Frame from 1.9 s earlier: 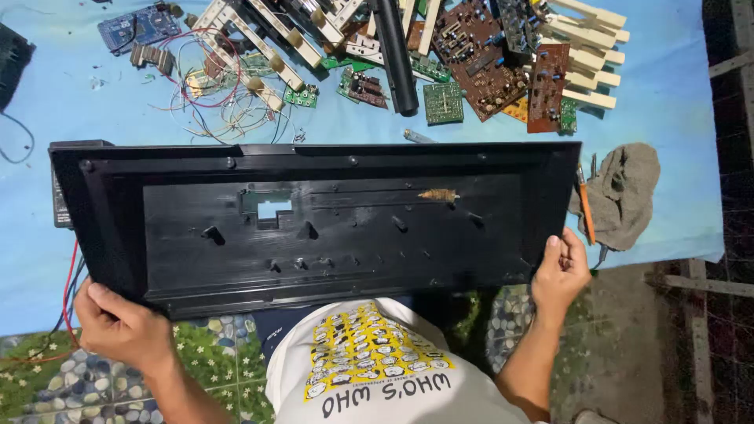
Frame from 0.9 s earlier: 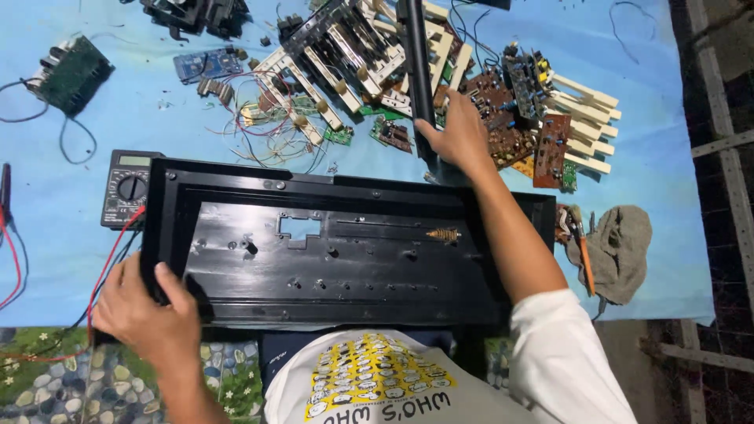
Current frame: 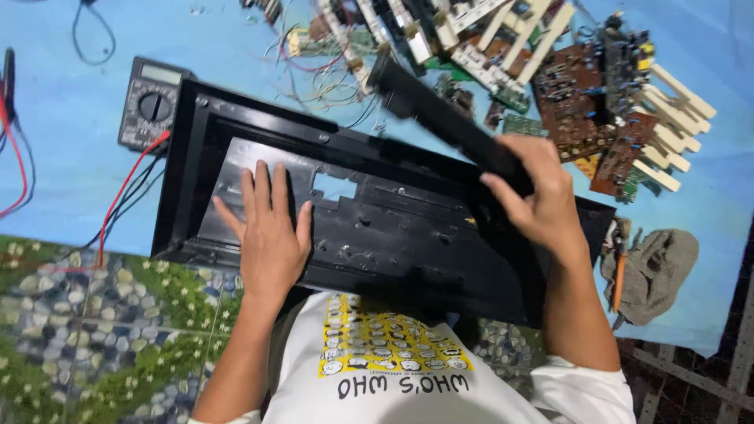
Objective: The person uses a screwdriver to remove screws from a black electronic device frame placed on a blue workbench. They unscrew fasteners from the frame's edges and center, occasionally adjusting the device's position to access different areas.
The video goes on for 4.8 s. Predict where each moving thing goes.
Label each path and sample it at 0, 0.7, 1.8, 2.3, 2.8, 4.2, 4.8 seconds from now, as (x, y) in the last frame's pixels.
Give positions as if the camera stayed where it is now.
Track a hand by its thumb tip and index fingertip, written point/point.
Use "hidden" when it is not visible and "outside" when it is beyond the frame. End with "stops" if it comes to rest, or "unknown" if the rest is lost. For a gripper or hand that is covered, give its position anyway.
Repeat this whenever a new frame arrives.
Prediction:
long black half-tube battery holder: (454, 125) (383, 196) (382, 193) (381, 192) (379, 192) (379, 197) (378, 199)
left hand: (309, 203)/(281, 166) (303, 217)/(291, 182) (305, 212)/(303, 182) (303, 209)/(305, 191) (303, 210)/(299, 187) (311, 209)/(333, 176) (314, 207)/(338, 179)
right hand: (484, 178)/(498, 139) (437, 222)/(434, 193) (431, 223)/(437, 197) stops

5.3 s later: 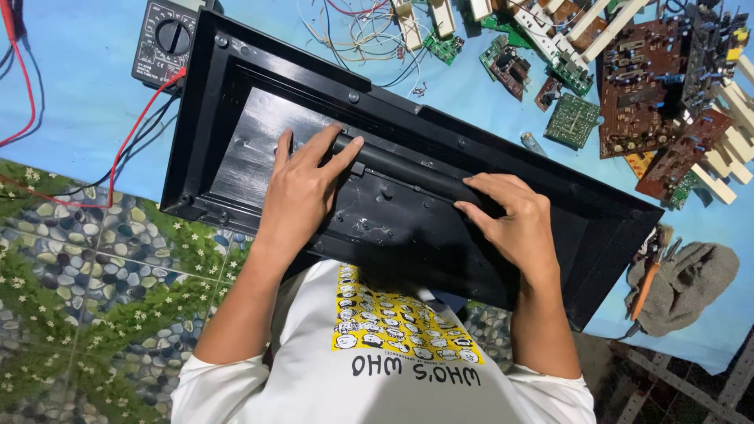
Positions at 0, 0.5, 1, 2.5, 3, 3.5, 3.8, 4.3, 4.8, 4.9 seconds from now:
black plastic keyboard casing: (392, 185) (393, 182) (397, 178) (398, 161) (395, 169) (390, 172) (394, 174) stops
left hand: (332, 170)/(364, 143) (336, 172)/(363, 141) (332, 172)/(359, 135) (345, 153)/(365, 121) (335, 162)/(362, 128) (332, 159)/(361, 128) (332, 159)/(354, 121) stops
right hand: (463, 202)/(468, 180) (464, 200)/(469, 182) (463, 196)/(468, 180) (463, 181)/(463, 175) (452, 183)/(459, 171) (455, 186)/(460, 171) stops

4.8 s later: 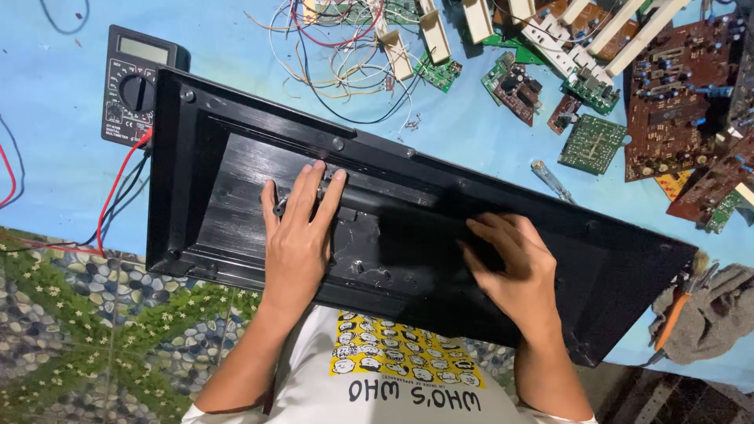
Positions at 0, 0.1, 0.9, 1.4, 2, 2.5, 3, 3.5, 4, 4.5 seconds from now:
black plastic keyboard casing: (389, 228) (390, 229) (400, 226) (406, 226) (412, 229) (409, 236) (422, 226) (408, 218) (408, 221) (413, 223)
long black half-tube battery holder: (401, 212) (400, 213) (413, 212) (425, 217) (443, 222) (437, 214) (437, 204) (424, 203) (425, 204) (434, 205)
left hand: (325, 208)/(347, 170) (325, 207)/(348, 170) (328, 204)/(360, 168) (331, 221)/(399, 183) (409, 237)/(438, 205) (397, 230)/(451, 213) (400, 234)/(450, 201) (388, 232)/(439, 202) (391, 235)/(439, 203) (394, 235)/(448, 203)
right hand: (462, 238)/(471, 224) (463, 239)/(471, 228) (471, 243)/(479, 227) (519, 264)/(522, 247) (542, 261)/(548, 255) (618, 283)/(621, 282) (658, 301)/(674, 294) (642, 283)/(653, 281) (669, 283)/(675, 282) (689, 270)/(697, 266)

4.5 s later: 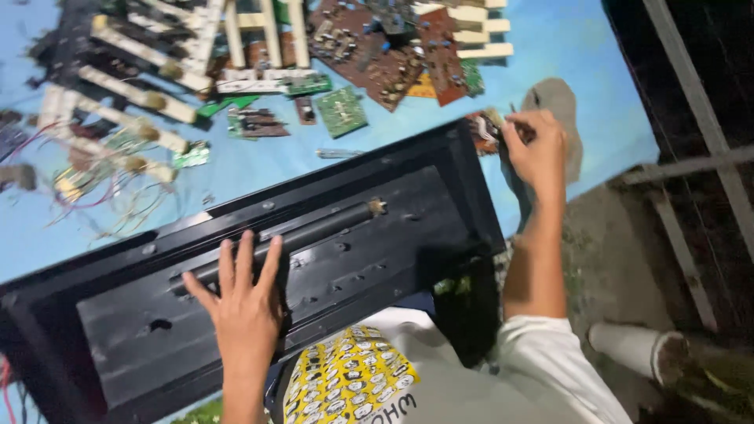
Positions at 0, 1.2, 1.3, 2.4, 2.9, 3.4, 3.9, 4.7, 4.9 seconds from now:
black plastic keyboard casing: (271, 271) (257, 276) (256, 276) (254, 277) (248, 278) (252, 277) stops
clear-handled screwdriver: (339, 153) (344, 136) (340, 138) (193, 176) (188, 162) (301, 188) (355, 194) (357, 207) (359, 209)
left hand: (273, 290)/(275, 237) (276, 281)/(277, 241) (275, 280)/(276, 241) (272, 284)/(274, 243) (272, 287)/(270, 241) (277, 275)/(279, 240) stops
right hand: (508, 127)/(510, 120) (357, 119)/(355, 103) (354, 126)/(353, 109) (215, 178)/(197, 175) (213, 161)/(196, 156) (328, 187)/(321, 190) (362, 204)/(349, 200) (364, 203)/(352, 201) (361, 209)/(355, 206)

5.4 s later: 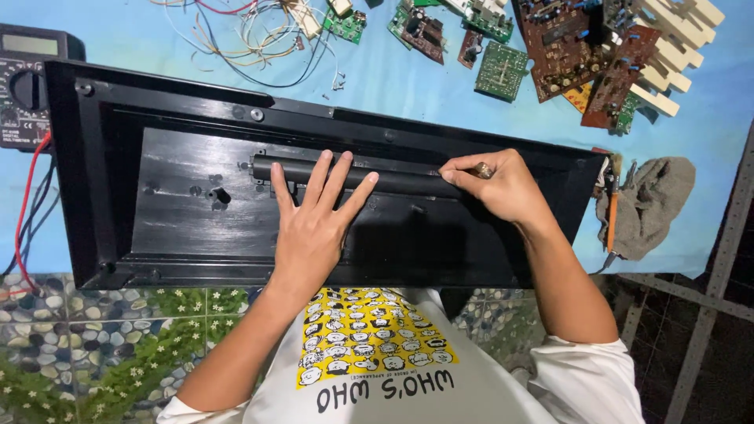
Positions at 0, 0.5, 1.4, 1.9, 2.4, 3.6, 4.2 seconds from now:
clear-handled screwdriver: (482, 171) (477, 169) (474, 163) (476, 168) (545, 153) (473, 163) (469, 164)
left hand: (341, 208)/(373, 173) (418, 181)/(423, 156) (426, 187)/(425, 169) stops
right hand: (451, 181)/(446, 174) (448, 180)/(444, 171) (447, 175)/(442, 164) (450, 179)/(443, 168) (529, 152)/(519, 138) (467, 158)/(462, 150) (460, 162)/(457, 149)

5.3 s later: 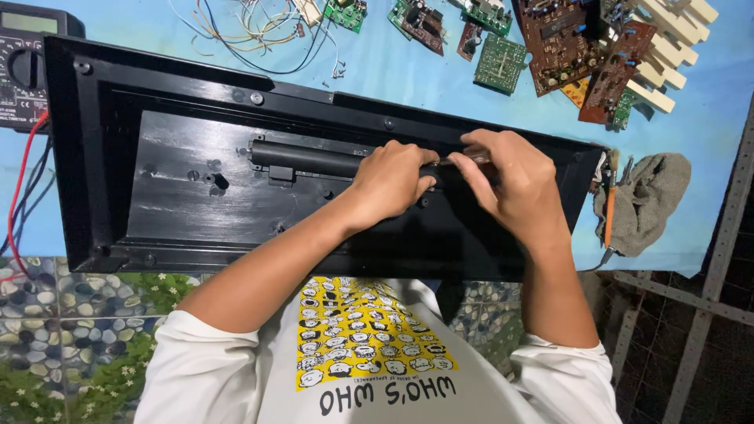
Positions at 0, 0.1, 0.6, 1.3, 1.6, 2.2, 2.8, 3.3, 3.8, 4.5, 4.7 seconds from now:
clear-handled screwdriver: (470, 155) (469, 158) (466, 159) (464, 160) (468, 155) (467, 159) (466, 154) (470, 156) (460, 157) (462, 164) (455, 160)
right hand: (457, 156)/(464, 137) (456, 156)/(461, 144) (456, 158)/(459, 148) (454, 156)/(451, 126) (454, 151)/(462, 115) (450, 158)/(458, 127) (471, 144)/(479, 126) (458, 154)/(472, 132) (447, 153)/(455, 138) (457, 158)/(464, 133) (446, 157)/(457, 137)

